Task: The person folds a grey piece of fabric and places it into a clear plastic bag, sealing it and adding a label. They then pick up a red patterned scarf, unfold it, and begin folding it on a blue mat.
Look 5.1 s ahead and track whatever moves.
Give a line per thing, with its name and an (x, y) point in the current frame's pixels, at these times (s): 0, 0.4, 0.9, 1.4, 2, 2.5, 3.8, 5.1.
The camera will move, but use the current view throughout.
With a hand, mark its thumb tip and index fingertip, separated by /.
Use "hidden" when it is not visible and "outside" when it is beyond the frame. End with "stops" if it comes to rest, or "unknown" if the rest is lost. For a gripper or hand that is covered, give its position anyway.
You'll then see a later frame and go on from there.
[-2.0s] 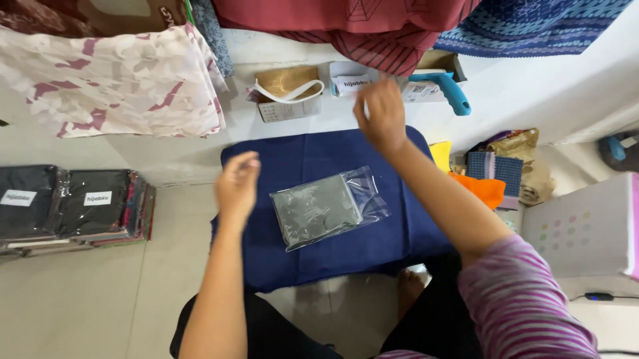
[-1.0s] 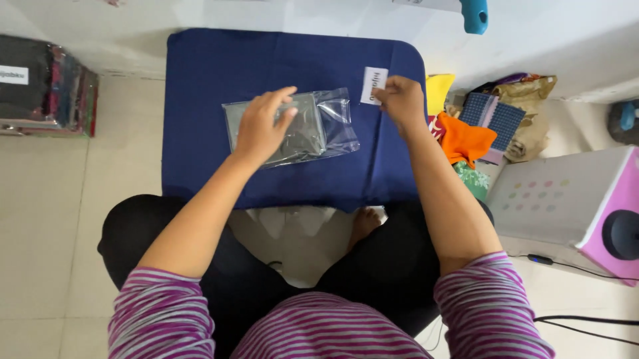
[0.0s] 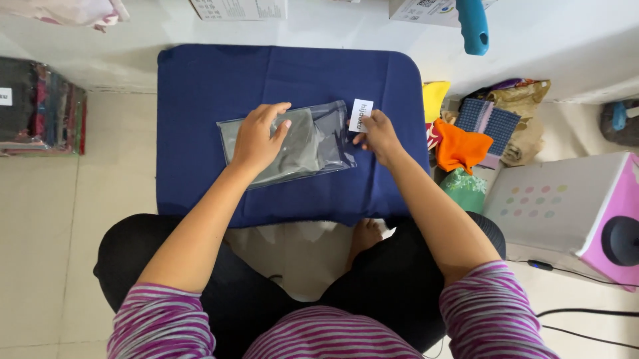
white hijabku label card: (360, 116) (360, 118) (331, 128) (324, 129) (313, 130) (313, 121) (290, 132) (294, 132)
left hand: (286, 121)/(288, 107) (291, 127)/(296, 115) (294, 131)/(300, 122) (320, 136)/(308, 140) (318, 132)/(312, 138) (264, 119)/(266, 118) (262, 145)/(262, 141) (265, 154)/(263, 155)
right hand: (364, 117)/(359, 116) (358, 123)/(356, 124) (338, 131)/(336, 131) (329, 129)/(330, 126) (315, 138)/(318, 128) (318, 119)/(317, 113) (308, 136)/(302, 126) (311, 153)/(315, 151)

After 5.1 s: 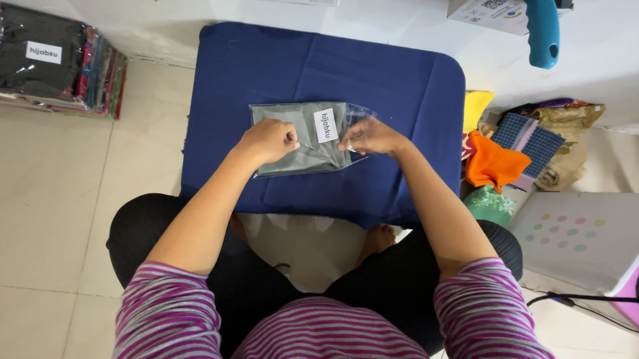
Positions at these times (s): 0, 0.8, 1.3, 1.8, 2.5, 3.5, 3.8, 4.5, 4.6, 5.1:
white hijabku label card: (326, 126) (326, 127) (321, 130) (311, 131) (305, 133) (298, 131) stops
left hand: (294, 144)/(292, 144) (326, 158)/(318, 116) (327, 162)/(316, 116) (306, 152)/(286, 98) (306, 160)/(289, 109) (306, 161)/(291, 111) (306, 161)/(292, 112) (315, 154)/(303, 114) (316, 157)/(304, 115) (316, 161)/(304, 116)
right hand: (339, 150)/(343, 148) (343, 137)/(343, 128) (337, 138)/(335, 130) (335, 134)/(325, 128) (335, 129)/(321, 119) (328, 134)/(312, 121) (326, 136)/(309, 122) (380, 117)/(356, 134) (390, 113)/(361, 136) (378, 135)/(388, 118)

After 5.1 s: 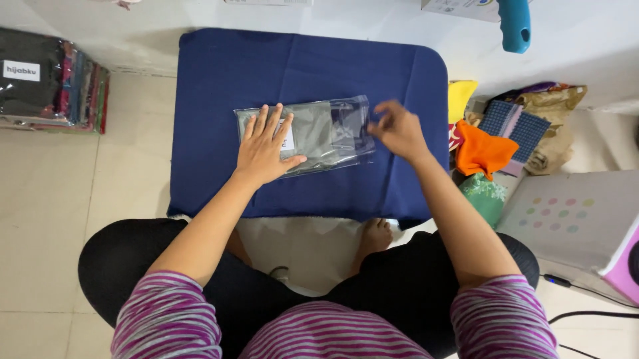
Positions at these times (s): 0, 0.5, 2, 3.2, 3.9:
clear plastic bag with folded grey fabric: (298, 137) (297, 139) (347, 91) (318, 134) (316, 128)
white hijabku label card: (287, 135) (287, 135) (330, 106) hidden hidden
left hand: (306, 159)/(290, 115) (299, 163)/(290, 116) (348, 68)/(345, 50) (286, 187)/(288, 177) (284, 167)/(282, 168)
right hand: (366, 129)/(375, 112) (288, 146)/(293, 111) (386, 129)/(406, 68) (355, 177)/(354, 175) (350, 168)/(350, 160)

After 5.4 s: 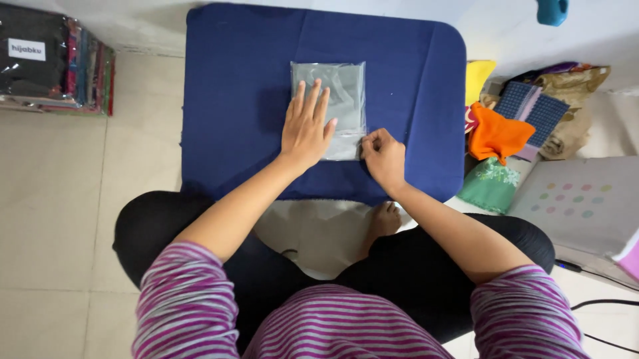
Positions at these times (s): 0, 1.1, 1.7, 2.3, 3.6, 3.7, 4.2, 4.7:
left hand: (333, 119)/(327, 91) (335, 112)/(330, 84) (335, 113)/(331, 84) (334, 114)/(330, 85) (334, 115)/(330, 85) (334, 115)/(330, 86) (337, 113)/(332, 85) (340, 157)/(327, 135)
right hand: (367, 141)/(367, 144) (322, 111)/(333, 78) (323, 111)/(333, 79) (323, 111)/(333, 80) (322, 112)/(332, 81) (321, 113)/(333, 80) (342, 112)/(348, 105) (342, 160)/(345, 147)

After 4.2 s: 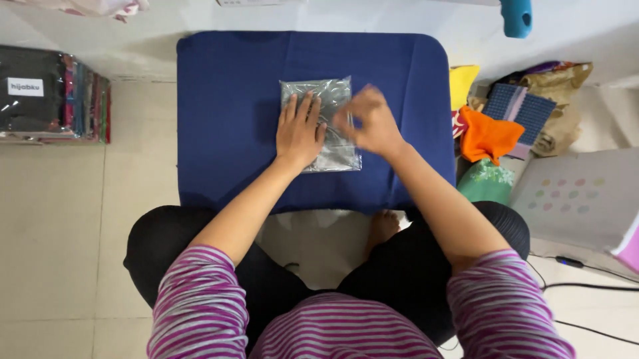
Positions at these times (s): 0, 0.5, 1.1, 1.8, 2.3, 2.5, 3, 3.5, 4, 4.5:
clear plastic bag with folded grey fabric: (321, 125) (317, 122) (323, 140) (317, 140) stops
left hand: (325, 124)/(318, 98) (330, 167)/(316, 147) (286, 110)/(279, 94) (314, 136)/(307, 107) (314, 137)/(309, 107) (314, 136)/(309, 107) (314, 136)/(310, 108) (316, 144)/(313, 118) (318, 144)/(315, 118) (318, 133)/(316, 105)
right hand: (329, 124)/(334, 117) (333, 170)/(335, 157) (360, 118)/(374, 65) (319, 134)/(323, 106) (314, 136)/(320, 106) (314, 136)/(320, 107) (316, 135)/(319, 107) (319, 148)/(320, 119) (320, 148)/(318, 120) (324, 134)/(325, 103)

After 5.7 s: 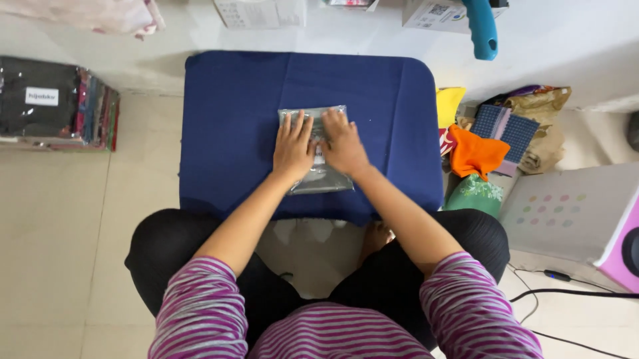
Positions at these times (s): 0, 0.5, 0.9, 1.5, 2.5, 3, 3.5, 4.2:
clear plastic bag with folded grey fabric: (315, 150) (314, 147) (306, 141) (163, 126) outside (29, 92) (27, 95) hidden
white hijabku label card: (318, 156) (308, 151) (300, 149) (161, 131) outside (23, 95) (21, 96) hidden
left hand: (314, 141)/(312, 117) (289, 122)/(280, 107) (283, 111)/(274, 99) (19, 97)/(85, 80) outside (26, 113)/(15, 118) outside/(20, 126) outside
right hand: (321, 142)/(323, 112) (330, 132)/(340, 99) (323, 121)/(334, 93) (183, 107)/(181, 90) (179, 132)/(171, 122) (165, 133)/(160, 131) (167, 132)/(161, 132) (254, 132)/(246, 127)

